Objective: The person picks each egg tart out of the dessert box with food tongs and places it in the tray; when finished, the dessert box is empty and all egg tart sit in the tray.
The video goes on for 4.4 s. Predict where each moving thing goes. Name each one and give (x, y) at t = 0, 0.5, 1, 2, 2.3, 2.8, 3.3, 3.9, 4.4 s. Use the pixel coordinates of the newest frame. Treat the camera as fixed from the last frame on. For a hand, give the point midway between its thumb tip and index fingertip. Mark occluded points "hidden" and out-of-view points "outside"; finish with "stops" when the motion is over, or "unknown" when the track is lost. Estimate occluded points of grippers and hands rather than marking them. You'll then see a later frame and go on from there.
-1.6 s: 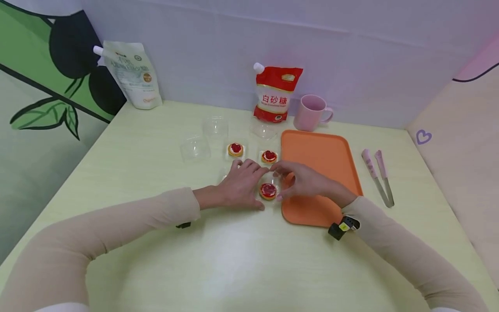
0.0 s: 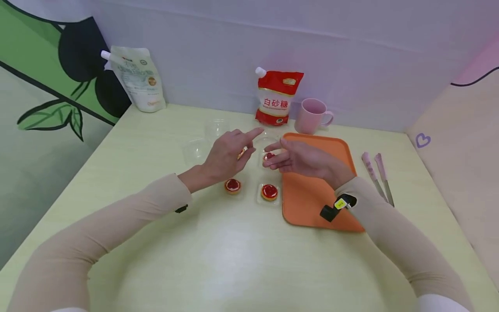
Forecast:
clear plastic dessert box lid: (265, 150) (243, 144) (218, 147) (197, 175) (195, 175) (194, 176) (197, 178) (197, 178) hidden
left hand: (253, 142) (234, 134) (203, 141) (183, 172) (181, 172) (180, 172) (179, 169) (178, 160) (216, 169)
right hand: (265, 148) (250, 136) (223, 142) (199, 169) (198, 170) (196, 170) (201, 166) (238, 138) (334, 128)

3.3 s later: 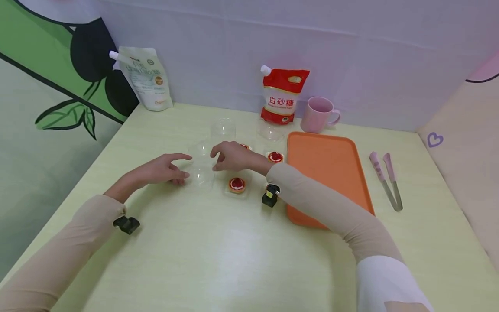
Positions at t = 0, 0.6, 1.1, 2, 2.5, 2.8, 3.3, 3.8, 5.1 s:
pink-tipped metal food tongs: (387, 181) (387, 181) (387, 181) (390, 178) (388, 170) (384, 164) (358, 152) (306, 153) (256, 173)
left hand: (185, 167) (183, 159) (220, 168) (230, 183) stops
right hand: (206, 164) (242, 137) (340, 127) (379, 170) (377, 170) (372, 165) (348, 155) (300, 158) (254, 175)

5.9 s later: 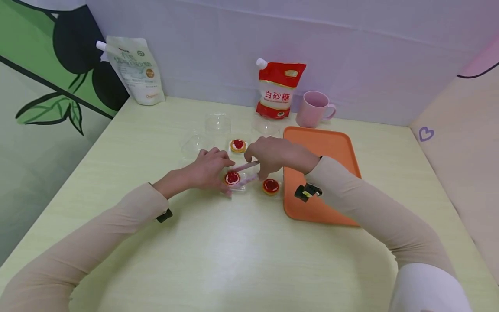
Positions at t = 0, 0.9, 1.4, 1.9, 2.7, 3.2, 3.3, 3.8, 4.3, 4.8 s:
pink-tipped metal food tongs: (253, 170) (247, 159) (248, 159) (249, 157) (249, 156) (260, 148) (267, 144) (314, 120) (324, 125) (321, 125)
egg tart with red topping: (232, 179) (232, 179) (231, 179) (232, 178) (234, 177) (242, 168) (246, 163) (291, 136) (306, 141) (304, 140)
right hand: (247, 173) (233, 162) (231, 165) (232, 162) (233, 162) (244, 151) (250, 146) (294, 122) (308, 126) (307, 125)

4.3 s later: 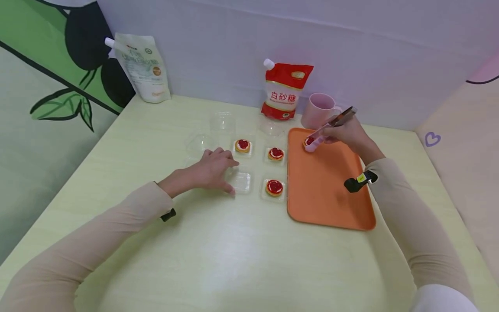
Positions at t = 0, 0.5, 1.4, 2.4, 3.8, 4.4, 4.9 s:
pink-tipped metal food tongs: (329, 127) (327, 128) (331, 123) (315, 119) (259, 125) (256, 127) (255, 128)
left hand: (230, 179) (230, 179) (230, 178) (230, 157) (234, 144) stops
right hand: (313, 128) (312, 127) (314, 123) (297, 119) (245, 127) (241, 129) (241, 129)

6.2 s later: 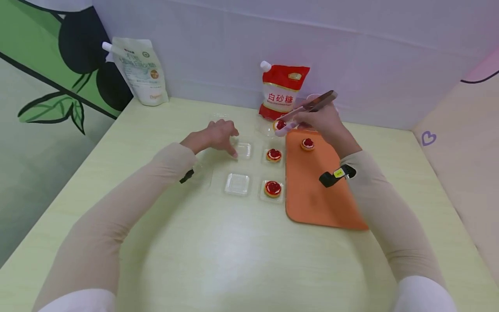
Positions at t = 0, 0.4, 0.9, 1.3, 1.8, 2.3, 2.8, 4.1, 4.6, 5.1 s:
pink-tipped metal food tongs: (305, 111) (337, 116) (348, 126) (349, 129) (347, 130) (349, 128) (346, 122) (300, 131) (291, 136) (290, 137)
egg tart with red topping: (280, 127) (312, 129) (327, 141) (328, 144) (326, 145) stops
left hand: (231, 145) (231, 145) (231, 145) (231, 145) (232, 145) (231, 145) (232, 145) (265, 154) stops
right hand: (288, 111) (319, 116) (331, 127) (331, 129) (330, 131) (331, 128) (328, 122) (284, 133) (277, 138) (277, 138)

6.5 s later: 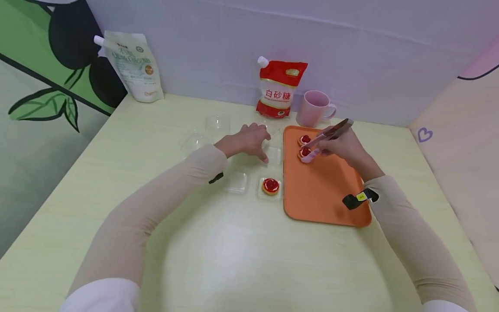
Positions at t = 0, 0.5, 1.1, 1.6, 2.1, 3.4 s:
pink-tipped metal food tongs: (325, 140) (329, 139) (331, 134) (328, 133) (320, 143) (293, 169)
left hand: (262, 151) (263, 151) (262, 151) (264, 147) (263, 172) (260, 185)
right hand: (308, 140) (311, 138) (312, 133) (308, 132) (301, 144) (277, 171)

